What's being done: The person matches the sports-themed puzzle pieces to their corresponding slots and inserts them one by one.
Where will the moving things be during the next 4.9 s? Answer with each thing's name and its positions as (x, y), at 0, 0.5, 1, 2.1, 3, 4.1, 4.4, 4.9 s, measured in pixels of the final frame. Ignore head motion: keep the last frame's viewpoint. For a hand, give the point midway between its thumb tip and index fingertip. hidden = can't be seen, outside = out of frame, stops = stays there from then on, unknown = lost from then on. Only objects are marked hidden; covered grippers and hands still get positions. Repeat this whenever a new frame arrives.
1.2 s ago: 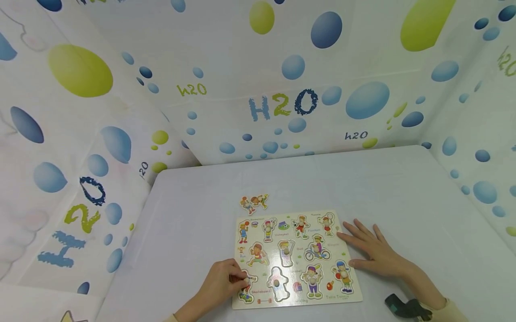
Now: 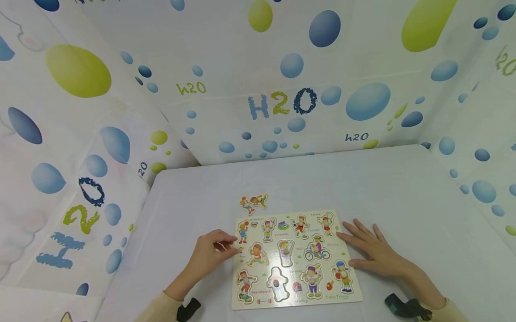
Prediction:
basketball player puzzle piece: (248, 205) (248, 205) (248, 205) (247, 206) (247, 207) (239, 214) (240, 218) (243, 230)
left hand: (232, 246) (231, 214) (235, 201) (242, 204) (240, 203) (233, 212) (235, 217) (238, 227)

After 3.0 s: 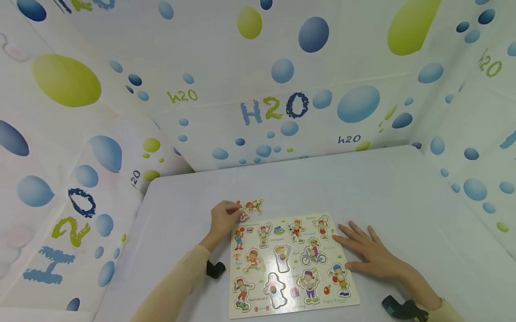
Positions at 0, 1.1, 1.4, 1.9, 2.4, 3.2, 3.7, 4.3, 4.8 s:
basketball player puzzle piece: (242, 212) (235, 220) (236, 224) (239, 236) (239, 238) stops
left hand: (236, 208) (229, 218) (230, 223) (234, 233) (235, 236) (235, 239) (236, 240) (236, 239) (231, 223)

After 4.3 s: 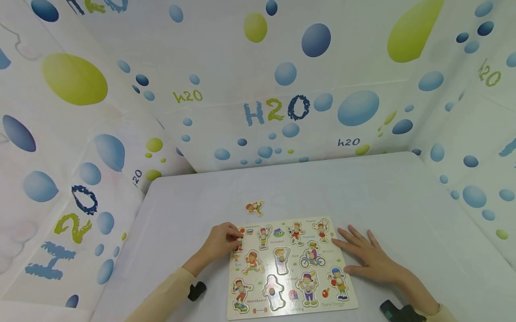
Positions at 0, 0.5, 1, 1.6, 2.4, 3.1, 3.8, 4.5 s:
left hand: (236, 240) (232, 224) (237, 210) (243, 199) (249, 202) stops

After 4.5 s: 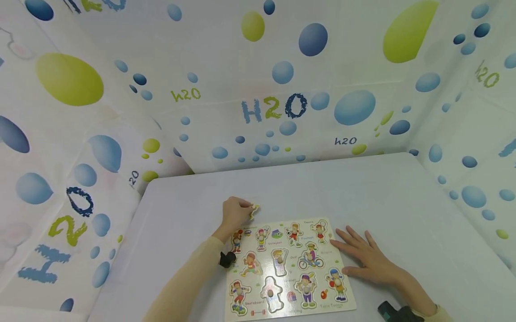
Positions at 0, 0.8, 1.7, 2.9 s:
runner puzzle piece: (252, 211) (247, 222) (248, 259) (251, 269)
left hand: (246, 206) (241, 220) (243, 254) (247, 268)

